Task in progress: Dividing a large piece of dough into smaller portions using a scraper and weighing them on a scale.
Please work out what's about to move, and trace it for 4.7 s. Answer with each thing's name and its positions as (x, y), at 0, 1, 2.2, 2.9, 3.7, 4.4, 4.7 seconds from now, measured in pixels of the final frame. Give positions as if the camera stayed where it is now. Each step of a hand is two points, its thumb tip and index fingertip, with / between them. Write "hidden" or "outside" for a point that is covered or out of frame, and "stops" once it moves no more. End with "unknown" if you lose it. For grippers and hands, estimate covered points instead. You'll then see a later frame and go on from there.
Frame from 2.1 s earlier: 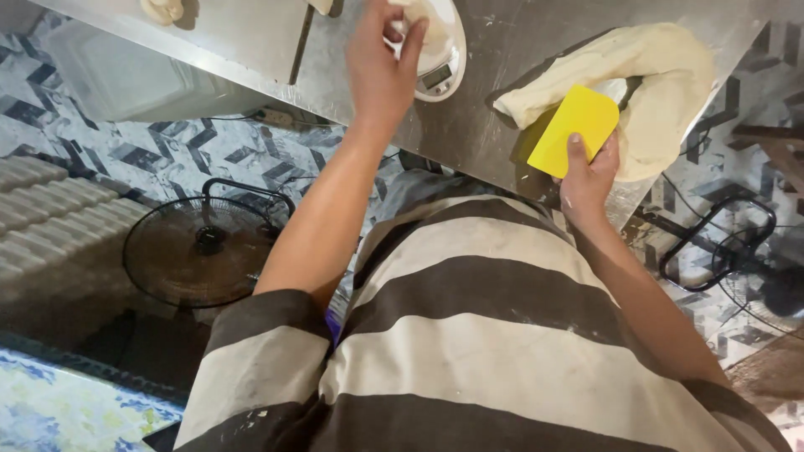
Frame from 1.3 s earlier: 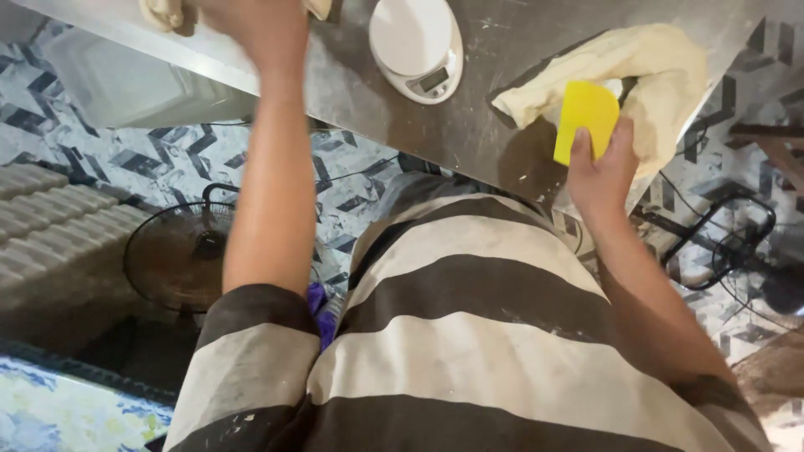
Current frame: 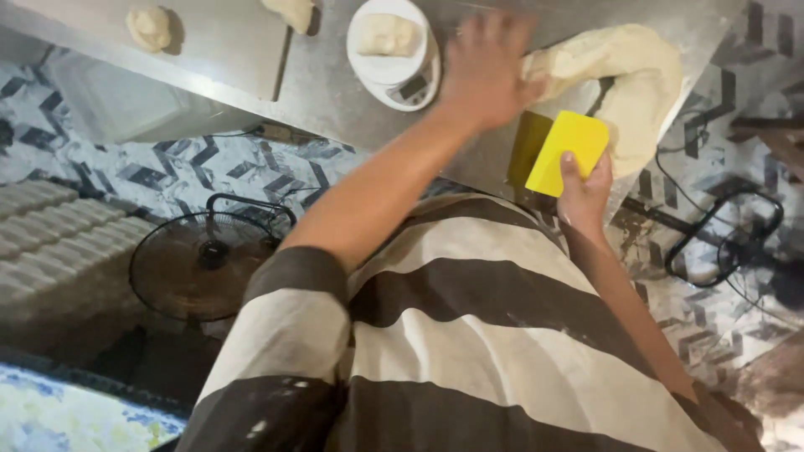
yellow plastic dough scraper: (568, 152) (555, 142) (532, 115) (526, 105) (585, 125) (516, 129) (502, 97)
long thick strip of dough: (632, 69) (619, 79) (619, 79) (619, 79) (627, 80) (613, 91) (615, 94)
small dough portion: (386, 35) (426, 37) hidden hidden hidden hidden hidden
small dough portion: hidden hidden hidden (468, 119) (385, 43) stops
left hand: (540, 84)/(527, 11) (434, 53)/(409, 37) unknown
right hand: (567, 153)/(580, 138) (552, 144)/(563, 131) (531, 127)/(549, 109) (522, 107)/(539, 89) (585, 126)/(602, 111) (516, 139)/(534, 118) (500, 118)/(520, 98)

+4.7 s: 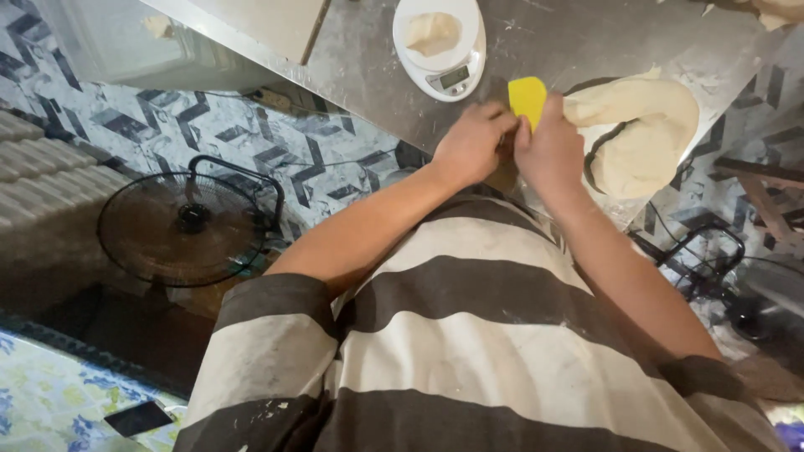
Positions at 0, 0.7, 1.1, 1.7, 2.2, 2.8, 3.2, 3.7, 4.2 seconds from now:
yellow plastic dough scraper: (528, 100) (562, 127) (517, 116) (563, 143) (586, 114) (557, 59) (650, 149) (715, 249) (682, 177)
long thick strip of dough: (644, 113) (644, 103) (642, 109) (658, 102) (658, 102) (658, 102) (652, 85) (655, 171) (642, 94)
small dough portion: (433, 33) (433, 33) (433, 33) (453, 26) hidden hidden hidden hidden hidden
small dough portion: hidden hidden hidden hidden hidden (539, 134) outside (445, 19) (445, 19)
left hand: (507, 139)/(511, 123) (517, 87)/(513, 70) (489, 143)/(497, 123) (445, 35)/(443, 7) unknown
right hand: (522, 122)/(545, 104) (557, 128)/(576, 111) (513, 129)/(538, 111) (562, 141)/(580, 123) (582, 126)/(603, 106) (553, 70)/(576, 51) (646, 147)/(667, 134) (698, 205)/(691, 186) (704, 181)/(700, 163)

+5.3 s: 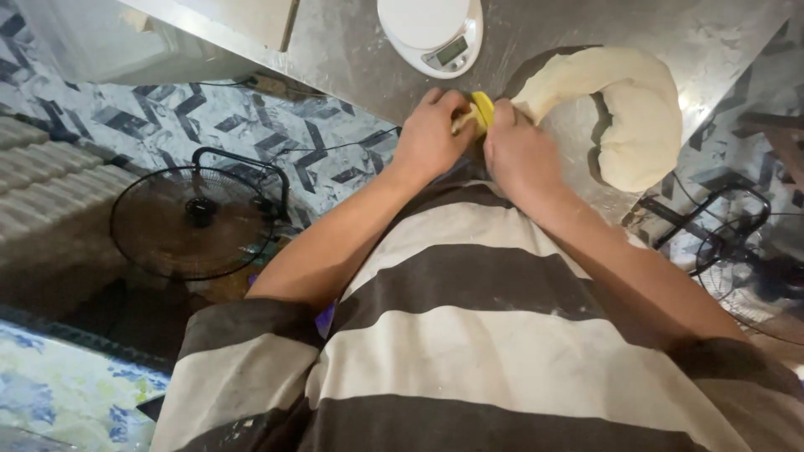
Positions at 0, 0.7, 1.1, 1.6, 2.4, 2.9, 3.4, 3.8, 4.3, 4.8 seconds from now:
yellow plastic dough scraper: (481, 110) (554, 83) (517, 59) (569, 120) (561, 121) (562, 121) (570, 123) (585, 71) (560, 4) (662, 126)
long thick strip of dough: (628, 90) (621, 86) (621, 86) (621, 86) (621, 86) (621, 86) (621, 86) (648, 88) (649, 93) (608, 78)
small dough portion: hidden hidden (506, 89) outside (411, 5) (422, 2) hidden hidden hidden hidden
small dough portion: hidden hidden hidden hidden hidden hidden hidden hidden (537, 68) outside
tiny dough sliver: (461, 122) (473, 104) (473, 104) (473, 104) hidden hidden hidden hidden hidden hidden
right hand: (490, 137)/(500, 120) (559, 106)/(580, 79) (519, 85)/(537, 65) (569, 119)/(586, 99) (564, 119)/(579, 102) (560, 122)/(575, 106) (567, 123)/(582, 108) (586, 90)/(607, 74) (557, 29)/(586, 8) (669, 118)/(683, 109)

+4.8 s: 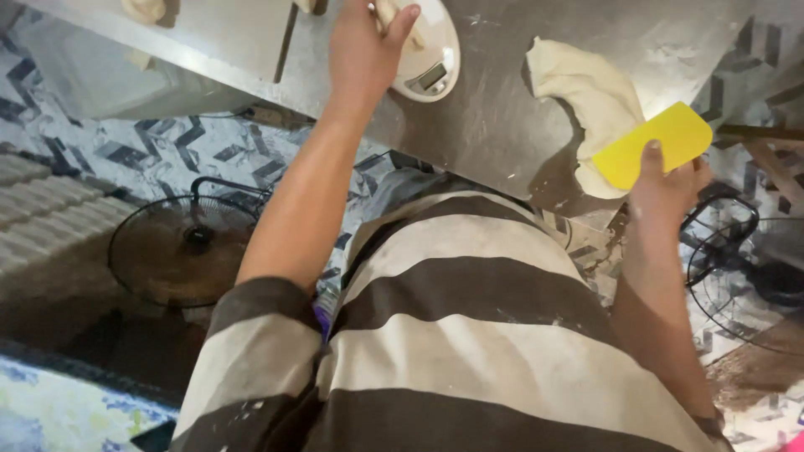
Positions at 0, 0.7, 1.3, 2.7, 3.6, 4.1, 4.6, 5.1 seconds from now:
yellow plastic dough scraper: (652, 147) (708, 179) (583, 164) (545, 146) (566, 127) (524, 75) (558, 146) (571, 150)
long thick strip of dough: (597, 103) (600, 178) (599, 119) (599, 119) (599, 119) (599, 119) (599, 119) (615, 112)
small dough portion: (394, 19) (389, 30) (413, 47) (413, 39) (255, 16) (273, 8) stops
small dough portion: hidden hidden hidden hidden hidden (504, 91) (414, 22) (405, 21)
left hand: (410, 11)/outside (554, 160)/(561, 106) (414, 48)/(392, 19) (486, 149)/(489, 118) outside (508, 110)/(500, 79) (442, 25)/(419, 13) (541, 115)/(537, 69)
right hand: (658, 139)/(671, 131) (692, 183)/(690, 141) (592, 169)/(604, 148) (544, 149)/(560, 132) (561, 135)/(582, 119) (522, 101)/(544, 78) (556, 151)/(575, 134) (567, 154)/(584, 137)

